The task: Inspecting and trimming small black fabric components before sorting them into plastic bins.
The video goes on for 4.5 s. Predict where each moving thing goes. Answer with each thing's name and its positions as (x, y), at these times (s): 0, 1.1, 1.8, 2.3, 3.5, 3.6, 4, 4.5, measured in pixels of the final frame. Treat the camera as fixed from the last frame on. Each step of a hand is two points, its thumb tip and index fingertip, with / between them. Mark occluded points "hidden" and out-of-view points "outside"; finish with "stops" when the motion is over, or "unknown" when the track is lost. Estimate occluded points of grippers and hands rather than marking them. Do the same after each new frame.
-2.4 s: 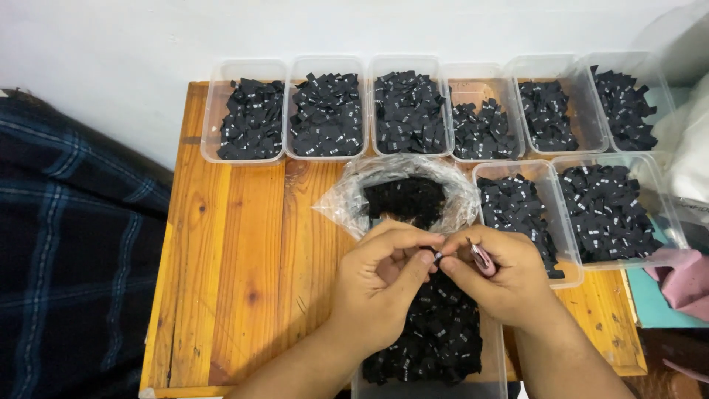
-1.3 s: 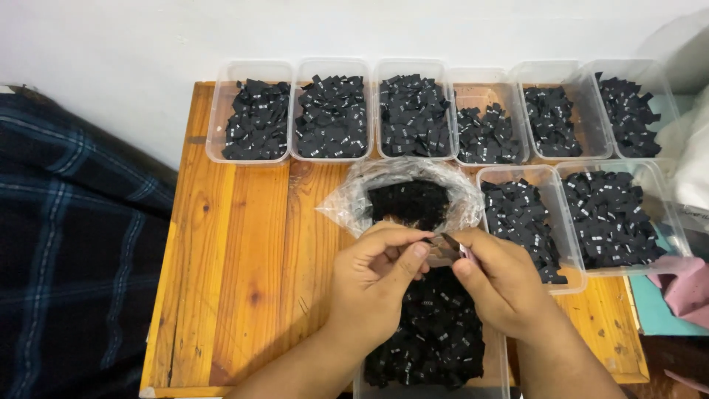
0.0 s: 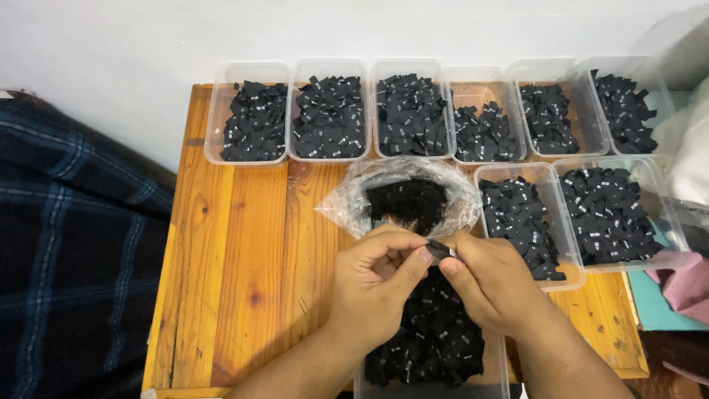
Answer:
pink thread snips: (449, 252) (477, 249) (544, 227) (540, 202) (474, 231) (468, 234) (483, 215) (485, 221)
small black fabric label: hidden hidden hidden hidden hidden hidden (424, 213) (436, 221)
left hand: (429, 252)/(429, 248) (428, 254)/(435, 234) (449, 273)/(456, 260) (401, 293)/(415, 290) (406, 304)/(419, 293) (424, 287)/(431, 283) (418, 223)/(421, 209) (428, 223)/(442, 223)
right hand: (447, 262)/(455, 272) (464, 256)/(454, 251) (510, 215)/(507, 222) (529, 205)/(523, 186) (454, 244)/(439, 206) (450, 246)/(439, 188) (451, 213)/(441, 210) (446, 216)/(441, 214)

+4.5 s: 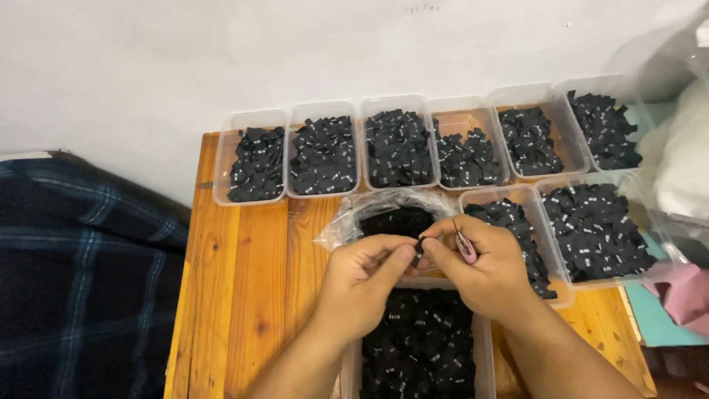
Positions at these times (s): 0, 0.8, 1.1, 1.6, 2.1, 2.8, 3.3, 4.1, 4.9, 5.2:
pink thread snips: (465, 246) (462, 256) (465, 254) (462, 253) (440, 246) (423, 257) stops
small black fabric label: (419, 248) (411, 248) (406, 252) (407, 252) (401, 246) (392, 248) (393, 248) (397, 246) stops
left hand: (409, 252)/(422, 251) (404, 257)/(400, 244) (406, 257)/(404, 243) (406, 256)/(407, 246) (391, 247)/(397, 244) (383, 248)/(394, 252) (387, 250)/(396, 254) (391, 249)/(396, 242) stops
right hand: (429, 243)/(425, 241) (431, 256)/(422, 245) (430, 250)/(426, 248) (431, 250)/(426, 248) (437, 248)/(417, 243) (416, 265)/(407, 253) (417, 265)/(408, 256) (424, 256)/(416, 250) (418, 256)/(410, 253) (418, 257)/(410, 255)

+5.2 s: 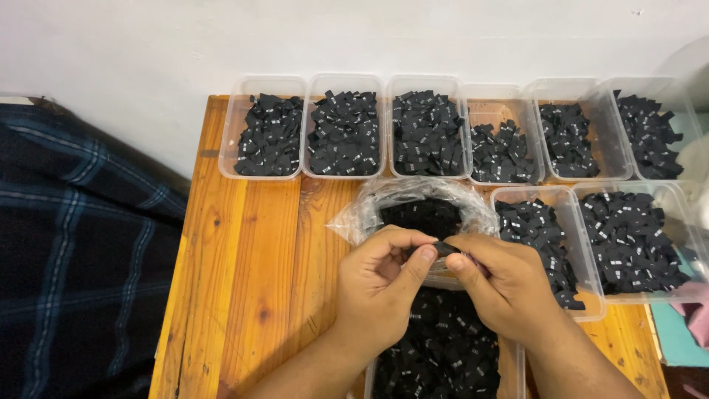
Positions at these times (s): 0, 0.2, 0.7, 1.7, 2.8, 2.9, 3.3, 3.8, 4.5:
pink thread snips: (461, 255) (460, 255) (461, 254) (494, 261) (496, 259) (493, 257) (461, 248) (456, 253) (458, 254)
left hand: (430, 249)/(436, 244) (430, 248)/(436, 243) (430, 249)/(434, 243) (445, 262)/(439, 234) (442, 257)/(448, 247) (436, 252)/(444, 241) (426, 246)/(431, 239) (430, 252)/(435, 246) (433, 255)/(437, 247)
right hand: (452, 257)/(438, 253) (452, 256)/(439, 252) (451, 256)/(443, 258) (458, 255)/(452, 255) (459, 256)/(456, 254) (460, 255)/(454, 246) (456, 258)/(440, 247) (452, 261)/(444, 261) (454, 262)/(449, 269)

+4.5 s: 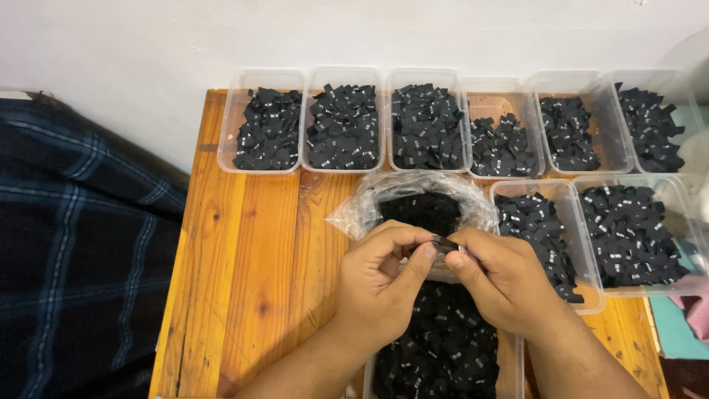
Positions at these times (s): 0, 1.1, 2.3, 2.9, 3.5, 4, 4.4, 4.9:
pink thread snips: (456, 247) (456, 245) (497, 247) (665, 190) (687, 155) (602, 217) (526, 268) (510, 262)
small black fabric label: (434, 241) (438, 241) (448, 239) hidden hidden hidden hidden hidden
left hand: (431, 248)/(435, 240) (430, 245)/(437, 240) (440, 253)/(432, 222) (491, 332)/(495, 322) (439, 341)/(450, 331) (470, 306)/(477, 276) (472, 296)/(464, 250) (456, 271)/(453, 236)
right hand: (453, 255)/(448, 262) (458, 250)/(454, 265) (463, 242)/(462, 235) (626, 175)/(620, 168) (685, 156)/(673, 150) (556, 209)/(539, 190) (481, 280)/(476, 270) (468, 269)/(466, 257)

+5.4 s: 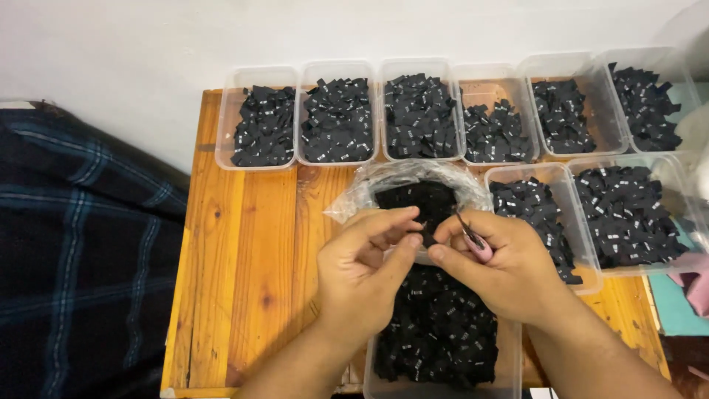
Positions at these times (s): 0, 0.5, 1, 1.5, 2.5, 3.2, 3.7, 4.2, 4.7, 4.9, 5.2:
pink thread snips: (474, 242) (490, 242) (476, 244) (468, 235) (446, 248) (442, 249) stops
small black fabric label: (427, 237) (442, 245) (424, 232) (415, 223) (429, 238) stops
left hand: (416, 238)/(414, 211) (440, 252)/(436, 248) (414, 235)/(422, 225) (410, 226)/(413, 207) (427, 245)/(429, 238) (426, 247)/(428, 240) stops
right hand: (435, 250)/(441, 251) (451, 247)/(451, 247) (452, 247)/(441, 236) (440, 238)/(436, 224) (445, 263)/(438, 266) (447, 261)/(431, 265) (447, 262)/(440, 271) (447, 262)/(452, 277) (446, 263)/(456, 281) stops

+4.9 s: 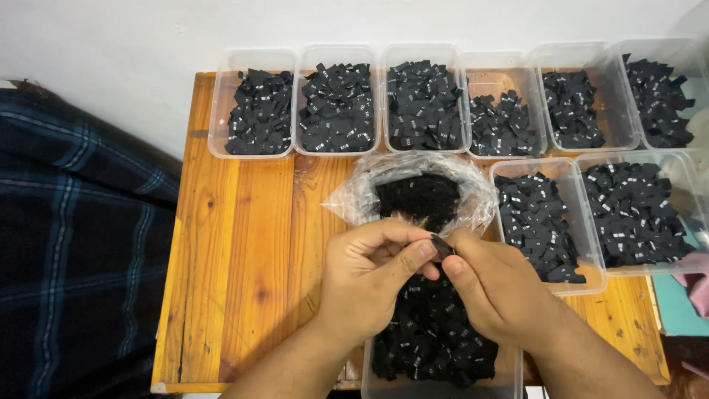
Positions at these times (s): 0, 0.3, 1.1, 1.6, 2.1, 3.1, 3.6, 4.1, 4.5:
pink thread snips: (444, 247) (443, 246) (447, 235) (460, 232) (464, 230) (504, 252) (508, 253) (508, 251) (491, 253)
small black fabric label: (433, 238) (432, 238) (431, 227) (402, 208) (398, 210) (437, 251) (451, 252) (450, 250) (434, 238)
left hand: (431, 250)/(432, 240) (431, 249)/(431, 242) (423, 238)/(427, 226) (400, 217)/(401, 202) (399, 217)/(393, 212) (440, 258)/(428, 198) (455, 264)/(455, 243) (450, 259)/(453, 242) (429, 246)/(433, 232)
right hand: (451, 260)/(463, 280) (449, 259)/(463, 279) (458, 247)/(461, 270) (450, 248)/(464, 212) (452, 241)/(436, 197) (455, 256)/(454, 235) (459, 255)/(460, 252) (462, 249)/(458, 247) (467, 266)/(454, 224)

